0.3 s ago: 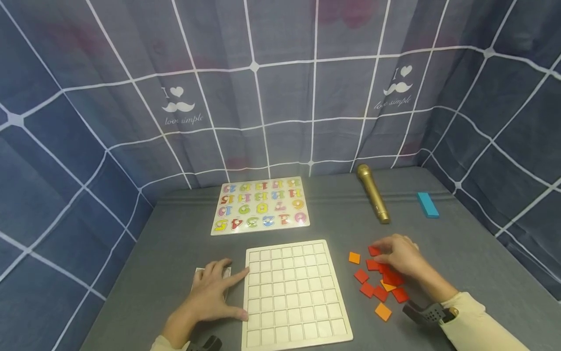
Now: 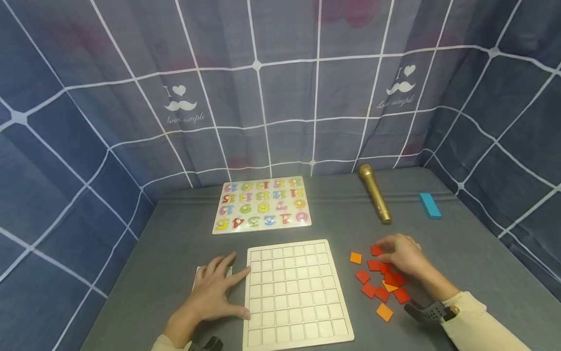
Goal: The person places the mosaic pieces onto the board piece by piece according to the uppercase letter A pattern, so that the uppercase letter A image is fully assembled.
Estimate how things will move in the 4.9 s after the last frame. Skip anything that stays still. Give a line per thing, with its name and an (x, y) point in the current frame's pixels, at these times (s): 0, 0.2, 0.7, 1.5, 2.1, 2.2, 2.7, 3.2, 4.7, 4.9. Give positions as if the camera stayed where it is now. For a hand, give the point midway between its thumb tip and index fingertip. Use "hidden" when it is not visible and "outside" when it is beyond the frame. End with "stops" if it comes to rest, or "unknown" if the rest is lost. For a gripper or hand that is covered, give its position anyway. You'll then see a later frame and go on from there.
cream wooden grid board: (295, 292) (299, 290) (310, 275) stops
red square mosaic tile: (376, 250) (375, 249) (373, 244) (311, 235) (302, 237) stops
left hand: (248, 293) (252, 290) (264, 276) (264, 276) unknown
right hand: (376, 255) (377, 254) (373, 248) (310, 241) (300, 240) stops

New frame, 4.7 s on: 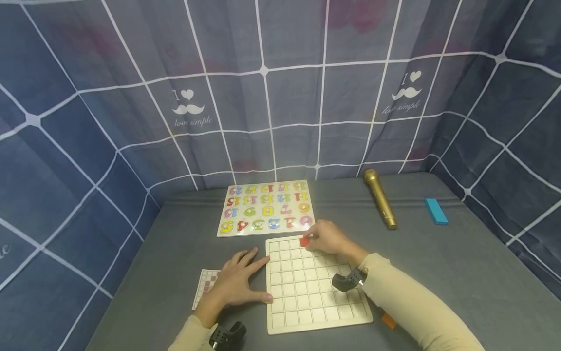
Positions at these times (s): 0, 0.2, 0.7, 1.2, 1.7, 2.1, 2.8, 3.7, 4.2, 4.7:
red square mosaic tile: (379, 271) (379, 271) (379, 271) (379, 271) (379, 271) (379, 271) (378, 271) (378, 265) (348, 252) (305, 249)
right hand: (303, 245) (303, 245) (302, 245) (302, 244) (350, 233) (396, 262) (381, 276) (379, 271) (348, 258) (303, 255)

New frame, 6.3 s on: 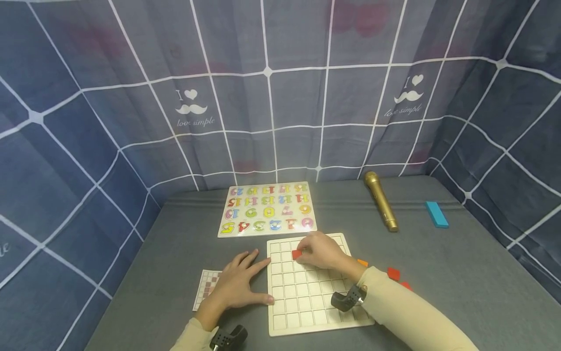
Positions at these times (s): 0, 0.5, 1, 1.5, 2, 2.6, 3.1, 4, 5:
red square mosaic tile: hidden hidden hidden hidden hidden hidden (393, 274) (394, 269) (386, 262)
right hand: (295, 260) (295, 259) (294, 259) (294, 259) (294, 260) (308, 252) (392, 266) (395, 276) (386, 267)

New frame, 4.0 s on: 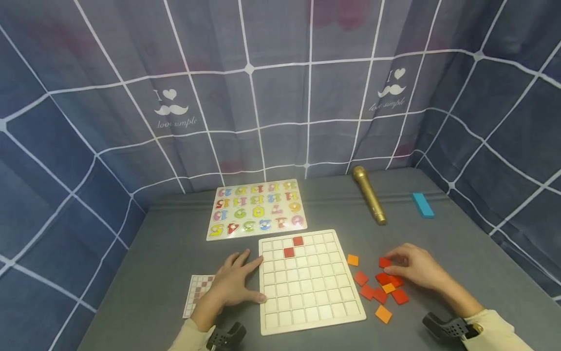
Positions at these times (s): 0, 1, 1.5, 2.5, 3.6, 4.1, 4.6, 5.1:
red square mosaic tile: (384, 262) (376, 256) (329, 249) (310, 249) stops
right hand: (385, 268) (376, 261) (330, 255) (310, 253) stops

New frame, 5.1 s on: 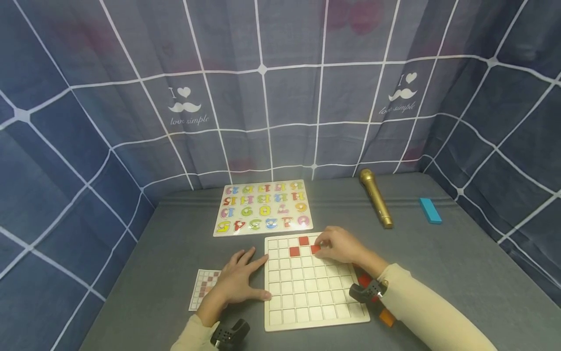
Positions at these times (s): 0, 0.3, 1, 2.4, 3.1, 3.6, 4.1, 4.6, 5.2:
red square mosaic tile: hidden hidden (400, 284) (397, 284) (391, 280) (387, 277) (369, 268) (355, 265) (345, 266)
right hand: (314, 253) (317, 251) (364, 255) (389, 289) (388, 287) (386, 284) (367, 277) (354, 273) (344, 273)

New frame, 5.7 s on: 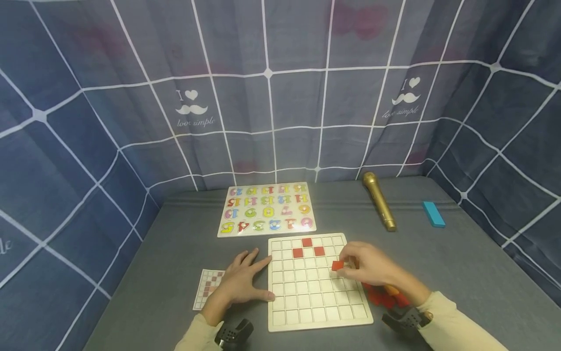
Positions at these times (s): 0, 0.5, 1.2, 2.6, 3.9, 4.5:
red square mosaic tile: (337, 265) (313, 265) (291, 263) stops
right hand: (338, 272) (313, 272) (292, 269) (288, 269) (288, 269) (300, 263)

